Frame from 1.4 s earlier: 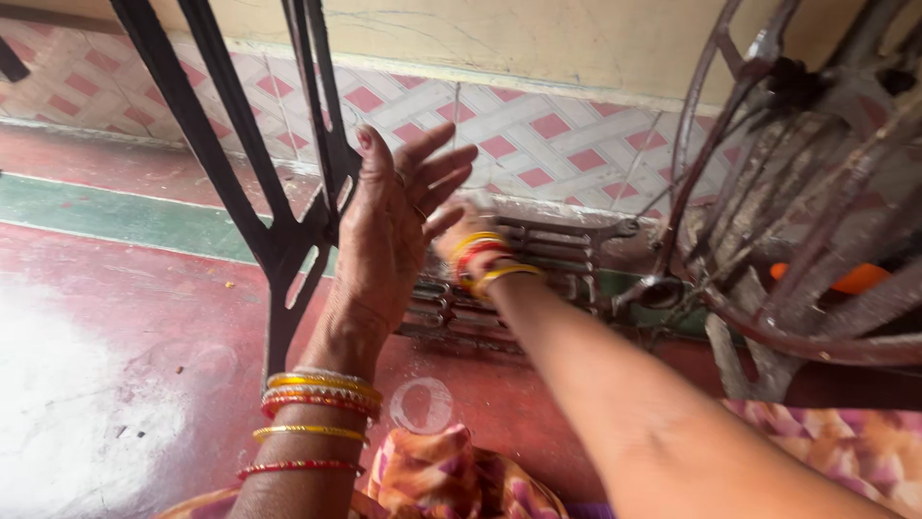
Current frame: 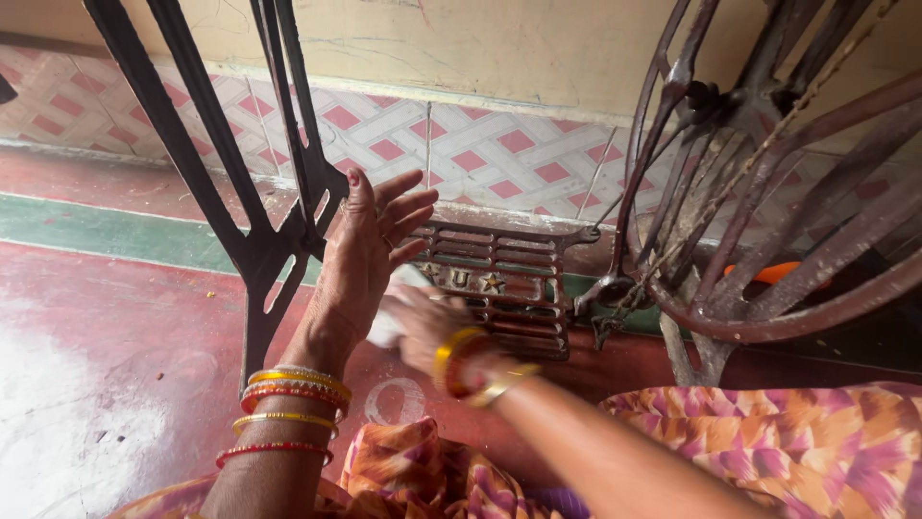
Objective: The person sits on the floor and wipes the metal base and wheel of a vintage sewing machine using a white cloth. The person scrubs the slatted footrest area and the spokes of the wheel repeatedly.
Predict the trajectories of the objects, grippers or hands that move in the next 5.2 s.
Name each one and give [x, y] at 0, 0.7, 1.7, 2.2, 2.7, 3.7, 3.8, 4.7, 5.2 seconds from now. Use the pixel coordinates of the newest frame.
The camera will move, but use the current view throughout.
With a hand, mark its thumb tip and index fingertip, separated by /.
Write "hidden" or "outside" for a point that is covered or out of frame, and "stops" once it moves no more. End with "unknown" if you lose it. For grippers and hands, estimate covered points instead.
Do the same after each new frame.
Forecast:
white cloth: [395, 308] [409, 279] [483, 267] [514, 262] hidden hidden [428, 296] [448, 295] [450, 295]
left hand: [348, 175]/[419, 173] [387, 182]/[446, 181] [381, 180]/[440, 181] [380, 179]/[444, 178] [393, 180]/[450, 182] [429, 106]/[514, 118] [425, 116]/[507, 130] [455, 162]/[510, 171] [448, 171]/[500, 170]
right hand: [414, 338]/[381, 303] [389, 334]/[363, 301] [384, 304]/[389, 274] [525, 291]/[517, 248] [366, 294]/[377, 253] [382, 325]/[363, 288] [413, 331]/[392, 294] [464, 332]/[438, 295] [458, 336]/[436, 289]

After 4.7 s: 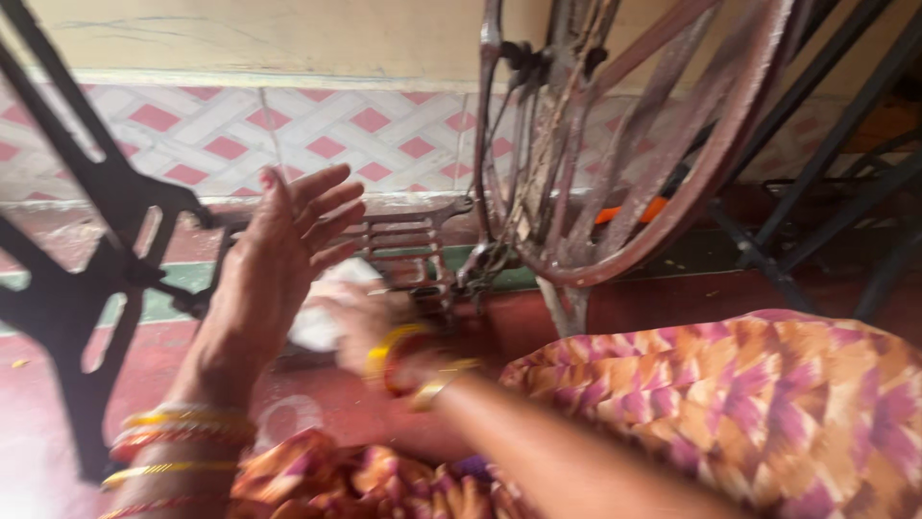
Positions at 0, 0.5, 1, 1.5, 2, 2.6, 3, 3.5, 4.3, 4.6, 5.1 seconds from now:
white cloth: [329, 306] [335, 304] [374, 273] [388, 257] [399, 244] [411, 237] [418, 233] hidden hidden [306, 329] [315, 336]
left hand: [262, 167]/[348, 165] [260, 178]/[339, 166] [247, 179]/[328, 168] [196, 163]/[300, 156] [189, 160]/[302, 161] [187, 170]/[295, 162] [129, 167]/[258, 156] [167, 166]/[281, 166] [185, 167]/[303, 170] [185, 167]/[304, 167] [171, 165]/[295, 165]
right hand: [354, 340]/[317, 308] [353, 344]/[319, 301] [398, 299]/[369, 272] [265, 283]/[262, 263] [415, 274]/[393, 238] [301, 278]/[280, 236] [427, 260]/[416, 224] [252, 323]/[218, 286] [273, 359]/[230, 329] [334, 356]/[281, 331] [346, 361]/[302, 334]

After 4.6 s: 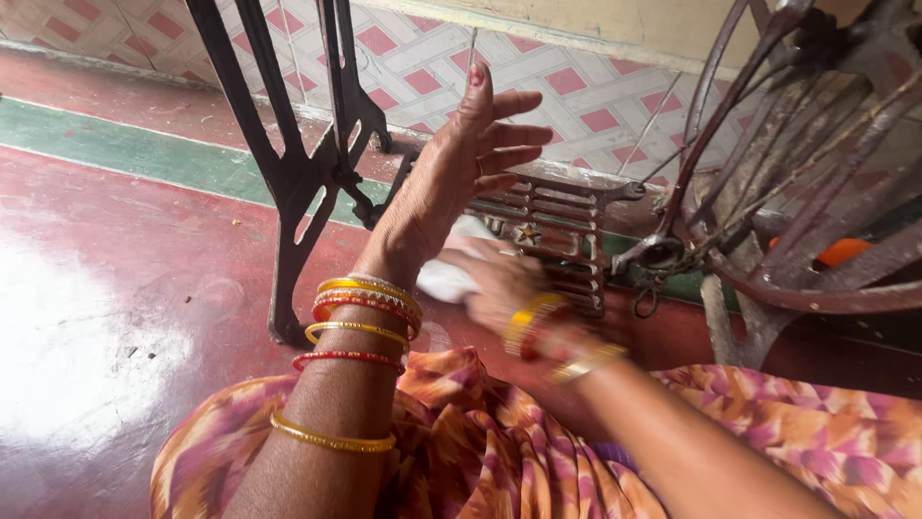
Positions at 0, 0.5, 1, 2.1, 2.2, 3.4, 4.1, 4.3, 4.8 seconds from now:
white cloth: [457, 262] [462, 271] [481, 268] [554, 216] [553, 208] [446, 217] [559, 264] [487, 260] [483, 257]
left hand: [472, 69]/[536, 100] [456, 65]/[526, 96] [419, 70]/[472, 88] [401, 66]/[452, 90] [398, 66]/[450, 89] [397, 63]/[451, 91] [433, 151]/[501, 177] [447, 155]/[533, 180] [448, 95]/[530, 120]
right hand: [475, 295]/[435, 257] [484, 303]/[450, 266] [520, 301]/[477, 268] [567, 242]/[548, 200] [555, 235]/[549, 191] [442, 259]/[433, 213] [566, 296]/[542, 255] [497, 293]/[470, 254] [520, 296]/[475, 257]

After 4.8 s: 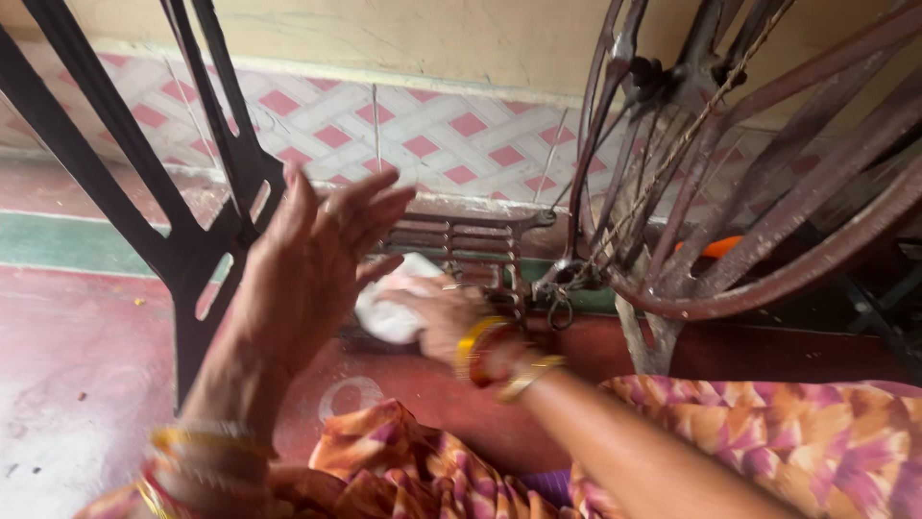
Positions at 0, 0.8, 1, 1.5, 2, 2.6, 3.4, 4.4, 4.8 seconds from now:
white cloth: [395, 300] [331, 301] [428, 300] [339, 269] [466, 301] [350, 242] hidden hidden [453, 297]
left hand: [290, 165]/[396, 173] [209, 127]/[355, 124] [171, 145]/[306, 115] [216, 133]/[306, 128] [218, 142]/[295, 137] [220, 146]/[291, 149] [237, 153]/[294, 149] [229, 152]/[289, 150] [224, 153]/[290, 146]
right hand: [435, 333]/[387, 301] [351, 320]/[315, 301] [473, 335]/[420, 306] [304, 326]/[289, 284] [490, 326]/[453, 284] [325, 294]/[317, 253] [311, 277]/[319, 230] [308, 304]/[315, 238] [487, 326]/[443, 285]

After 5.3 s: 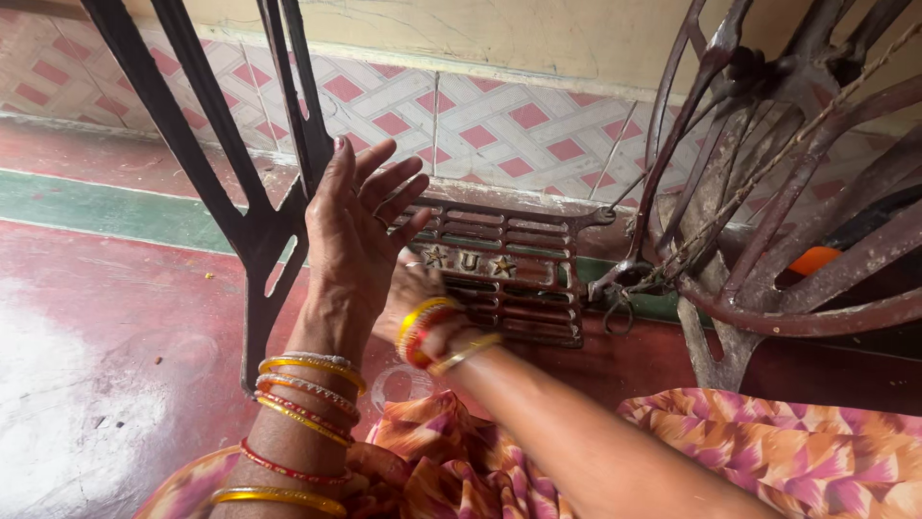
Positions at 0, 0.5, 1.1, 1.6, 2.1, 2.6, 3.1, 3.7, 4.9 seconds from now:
white cloth: [405, 258] [504, 308] [512, 305] [519, 303] [406, 276] [488, 265] [426, 257] [451, 230] hidden
left hand: [340, 149]/[395, 146] [328, 140]/[386, 135] [348, 146]/[400, 144] [354, 145]/[410, 143] [370, 148]/[426, 156] [380, 146]/[433, 147] [376, 150]/[431, 155] [380, 150]/[439, 154] [370, 144]/[431, 147]
right hand: [365, 317]/[358, 262] [543, 348]/[492, 302] [361, 305]/[358, 264] [542, 339]/[507, 295] [406, 308]/[394, 277] [494, 296]/[483, 248] [439, 280]/[426, 264] [415, 267]/[402, 218] [394, 304]/[352, 285]

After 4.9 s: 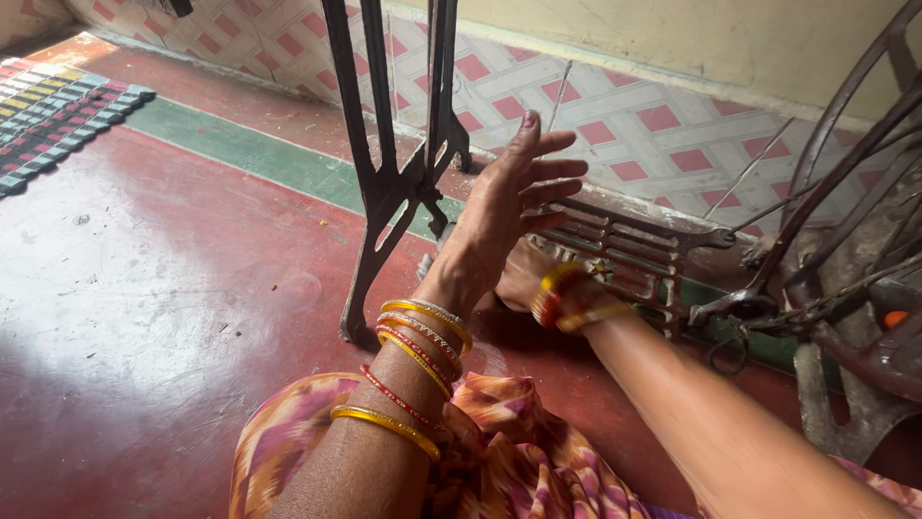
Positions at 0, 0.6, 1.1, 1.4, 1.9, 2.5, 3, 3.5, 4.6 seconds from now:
white cloth: hidden [575, 262] [551, 238] [639, 241] [506, 191] [565, 245] [567, 290] [516, 233] [508, 228]
left hand: [527, 123]/[573, 136] [526, 114]/[574, 125] [486, 128]/[511, 143] [474, 133]/[481, 143] [466, 132]/[485, 150] [475, 133]/[496, 148] [480, 134]/[503, 151] [479, 125]/[501, 143] [544, 123]/[532, 129]
right hand: [490, 284]/[455, 258] [589, 293]/[588, 247] [570, 249]/[555, 227] [638, 262]/[643, 226] [498, 220]/[500, 177] [561, 285]/[560, 240] [605, 338]/[566, 288] [481, 274]/[483, 239] [461, 241]/[462, 218]

